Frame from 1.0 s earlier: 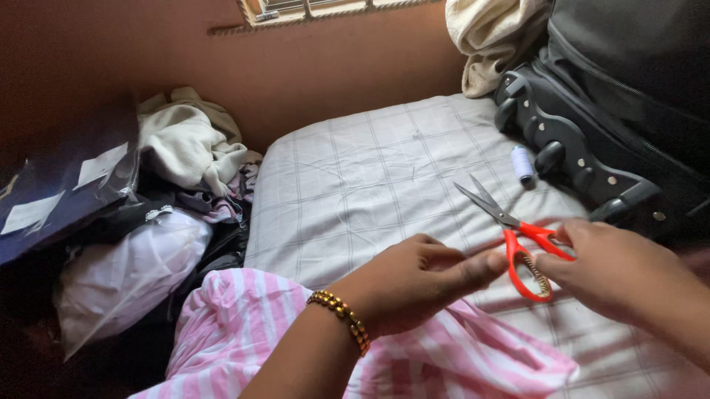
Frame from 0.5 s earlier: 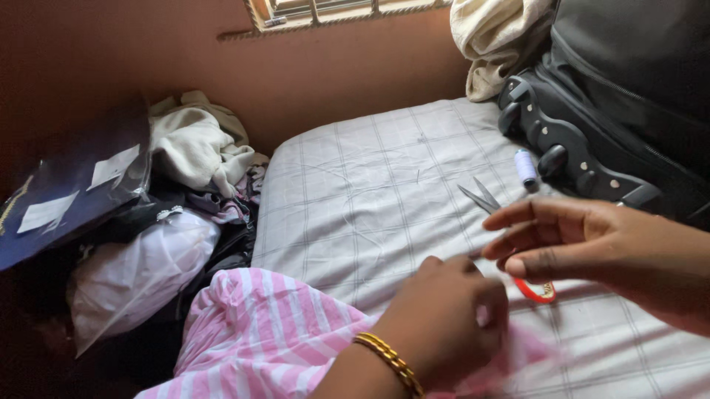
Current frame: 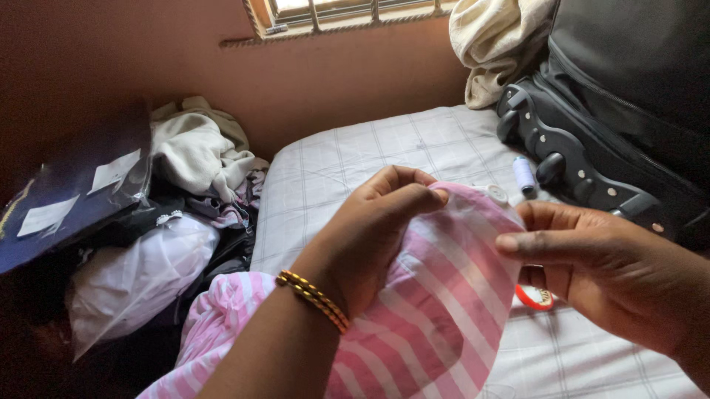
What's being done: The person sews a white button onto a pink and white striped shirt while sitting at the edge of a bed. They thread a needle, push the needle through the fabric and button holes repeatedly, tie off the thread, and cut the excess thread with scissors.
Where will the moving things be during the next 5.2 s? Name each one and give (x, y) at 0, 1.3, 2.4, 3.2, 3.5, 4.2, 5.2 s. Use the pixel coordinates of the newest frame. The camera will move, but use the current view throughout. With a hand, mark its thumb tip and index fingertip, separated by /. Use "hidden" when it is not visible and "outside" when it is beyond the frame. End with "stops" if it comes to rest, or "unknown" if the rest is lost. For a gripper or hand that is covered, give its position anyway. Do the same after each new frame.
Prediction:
pink and white striped shirt: (405, 310) (427, 310) (407, 304) (391, 293) (390, 279) (422, 272) (422, 276)
left hand: (438, 190)/(441, 191) (394, 248)/(384, 252) (344, 238)/(328, 246) (323, 154)/(323, 160) (329, 134)/(330, 139) (371, 141)/(356, 143) (367, 149)/(352, 149)
right hand: (509, 238)/(486, 233) (536, 221)/(523, 230) (565, 216)/(550, 216) (526, 224)/(515, 235) (517, 216)/(506, 225) (552, 216)/(547, 223) (546, 220)/(545, 226)

